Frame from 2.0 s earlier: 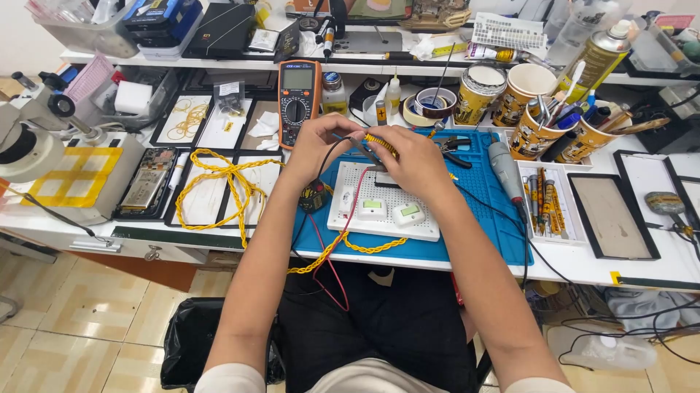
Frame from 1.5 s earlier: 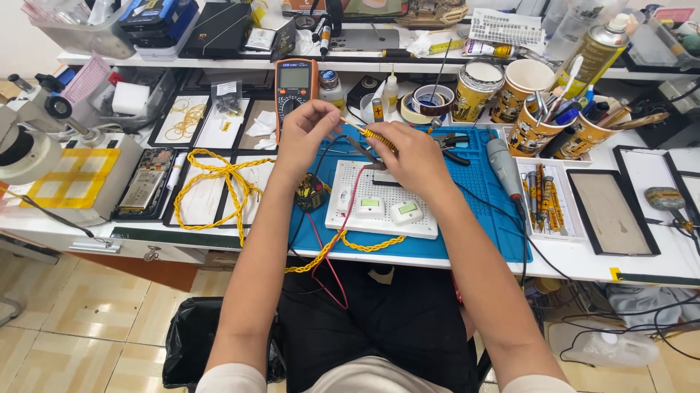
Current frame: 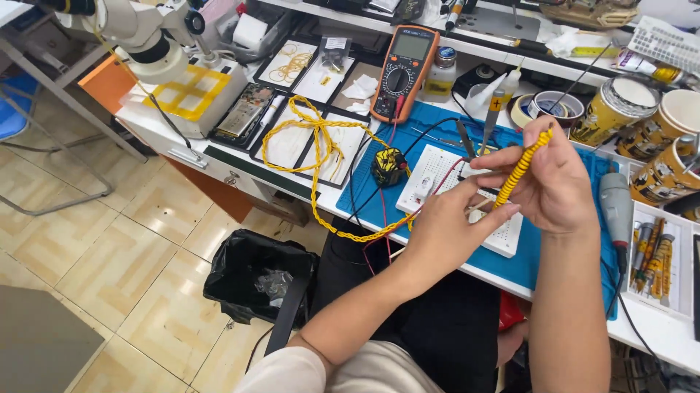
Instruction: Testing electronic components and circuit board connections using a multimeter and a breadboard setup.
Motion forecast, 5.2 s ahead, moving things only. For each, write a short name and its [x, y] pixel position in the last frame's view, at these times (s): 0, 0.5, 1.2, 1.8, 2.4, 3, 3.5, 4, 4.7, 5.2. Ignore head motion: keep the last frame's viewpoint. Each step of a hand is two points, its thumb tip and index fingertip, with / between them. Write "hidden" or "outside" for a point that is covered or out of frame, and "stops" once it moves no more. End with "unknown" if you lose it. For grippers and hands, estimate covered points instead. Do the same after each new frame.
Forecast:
yellow coiled wire: [521, 168] [432, 224] [305, 49] [307, 73] stops
thin wooden stick: [483, 203] [397, 225] [279, 35] [284, 20] [487, 93] [513, 123] outside hidden hidden hidden
yellow and black UV lamp: [388, 167] [388, 167] [388, 167] [388, 167] [388, 167] [388, 167] [388, 167] [388, 167] [388, 167] [375, 157]
left hand: [514, 209]/[496, 196] [423, 229]/[432, 217] [299, 46]/[299, 42] [301, 18]/[296, 10] [481, 48]/[506, 36] [431, 70]/[447, 65] [439, 104]/[438, 119] [435, 89]/[438, 113] [382, 160]/[371, 135] [403, 168]/[383, 138]
right hand: [537, 150]/[527, 147] [533, 140]/[497, 144] [536, 119]/[512, 129] [526, 120]/[505, 131] [540, 137]/[508, 127] [615, 110]/[586, 104] outside outside [624, 106]/[615, 95] [638, 123]/[621, 111]

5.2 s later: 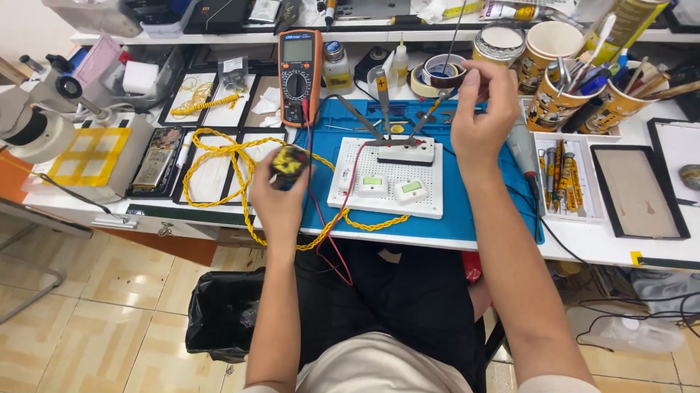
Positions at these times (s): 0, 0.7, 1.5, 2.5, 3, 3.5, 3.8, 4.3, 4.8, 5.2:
yellow and black UV lamp: [288, 167] [390, 108] [397, 114] [390, 119] stops
left hand: [311, 170]/[283, 148] [402, 132]/[367, 53] [385, 140]/[379, 99] [390, 146]/[378, 102] stops
right hand: [475, 74]/[462, 66] [402, 116]/[396, 85] [405, 110]/[399, 91] [397, 120]/[390, 94] [396, 121]/[390, 95] stops

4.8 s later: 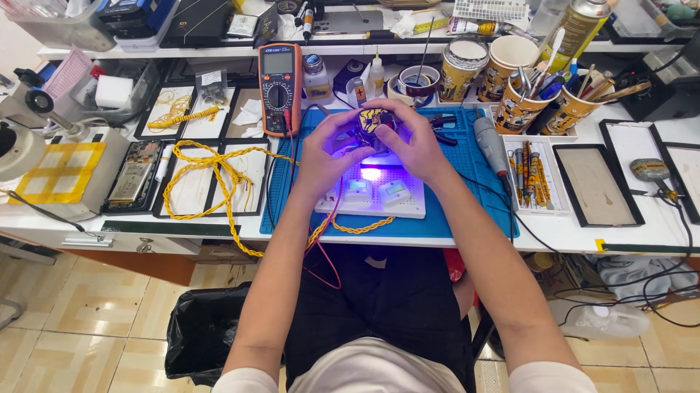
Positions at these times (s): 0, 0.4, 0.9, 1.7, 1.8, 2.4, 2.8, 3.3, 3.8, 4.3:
yellow and black UV lamp: [375, 126] [374, 126] [373, 127] [374, 129] [375, 129] [369, 115] stops
left hand: [374, 152]/[360, 110] [375, 152]/[360, 110] [374, 153]/[359, 110] [369, 145]/[359, 110] [376, 153]/[355, 102] [362, 134]/[348, 108] [373, 149]/[355, 107] [366, 140]/[356, 105] stops
right hand: [376, 126]/[368, 104] [376, 126]/[368, 103] [378, 125]/[369, 103] [380, 107]/[365, 96] [380, 106]/[363, 100] [380, 115]/[375, 91] [370, 127]/[371, 91] [373, 124]/[373, 91] [370, 131]/[374, 92] [367, 135]/[373, 93]

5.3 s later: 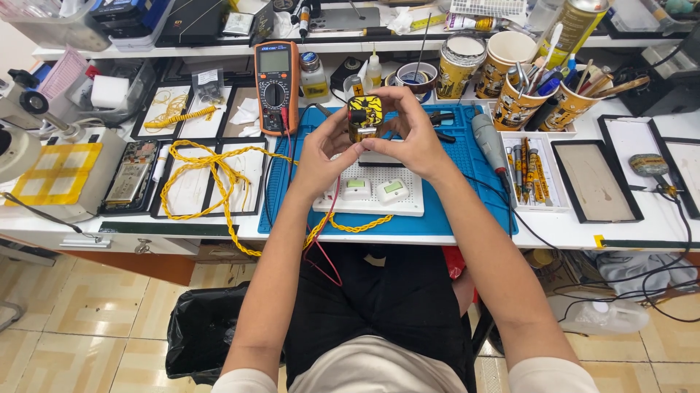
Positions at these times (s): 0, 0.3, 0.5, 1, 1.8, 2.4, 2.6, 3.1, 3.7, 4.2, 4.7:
right hand: [360, 143]/[372, 91] [361, 139]/[372, 93] [363, 137]/[372, 92] [366, 131]/[371, 89] [372, 126]/[363, 94] [375, 122]/[364, 99] [374, 123]/[364, 99] [371, 127]/[365, 102] stops

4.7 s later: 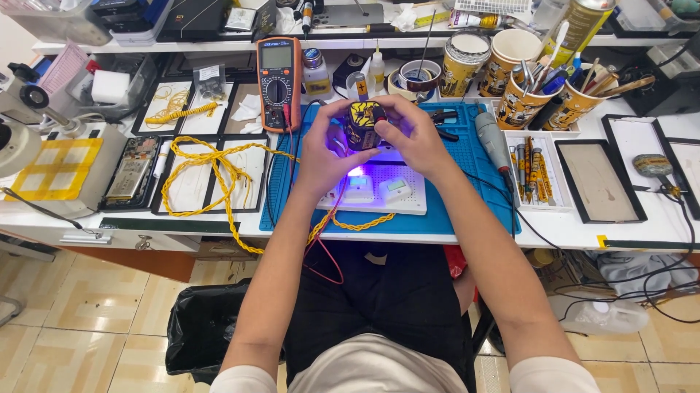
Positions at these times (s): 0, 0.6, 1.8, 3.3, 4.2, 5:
yellow and black UV lamp: [364, 123] [365, 124] [365, 124] [343, 120] [343, 120] [338, 109]
left hand: [378, 151]/[350, 99] [375, 152]/[349, 102] [374, 147]/[352, 100] [299, 112]/[287, 97] [329, 147]/[323, 110] [345, 115]/[337, 95]
right hand: [375, 122]/[368, 103] [376, 120]/[370, 103] [365, 143]/[367, 102] [403, 106]/[403, 84] [395, 112]/[398, 99] [393, 112]/[397, 99]

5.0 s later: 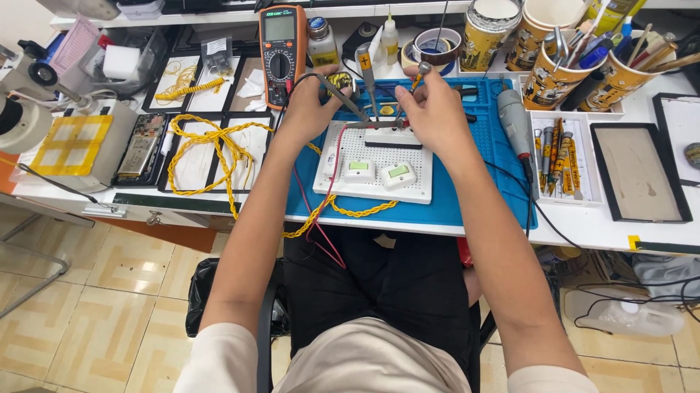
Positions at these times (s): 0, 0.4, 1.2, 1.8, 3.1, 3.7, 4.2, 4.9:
yellow and black UV lamp: [338, 85] [339, 87] [328, 70] [330, 73] hidden [309, 73] [309, 73] hidden
slim yellow screwdriver: [415, 84] [415, 84] [402, 83] [401, 81] [404, 76] [389, 81] [387, 84] [396, 71]
gray-handled screwdriver with yellow label: [366, 71] [366, 71] [366, 71] [366, 71] [361, 70] [367, 78] [373, 86] [369, 77]
left hand: [348, 91]/[340, 69] [356, 108]/[354, 63] [333, 91]/[321, 55] [348, 75]/[338, 61] [361, 56]/[357, 45] [375, 74]/[372, 56] [374, 67]/[379, 53] [372, 64]/[370, 42]
right hand: [398, 89]/[404, 74] [397, 92]/[401, 73] [387, 99]/[386, 77] [392, 93]/[388, 72] [402, 84]/[403, 60] [388, 102]/[385, 54] [387, 100]/[379, 63] [394, 94]/[390, 60]

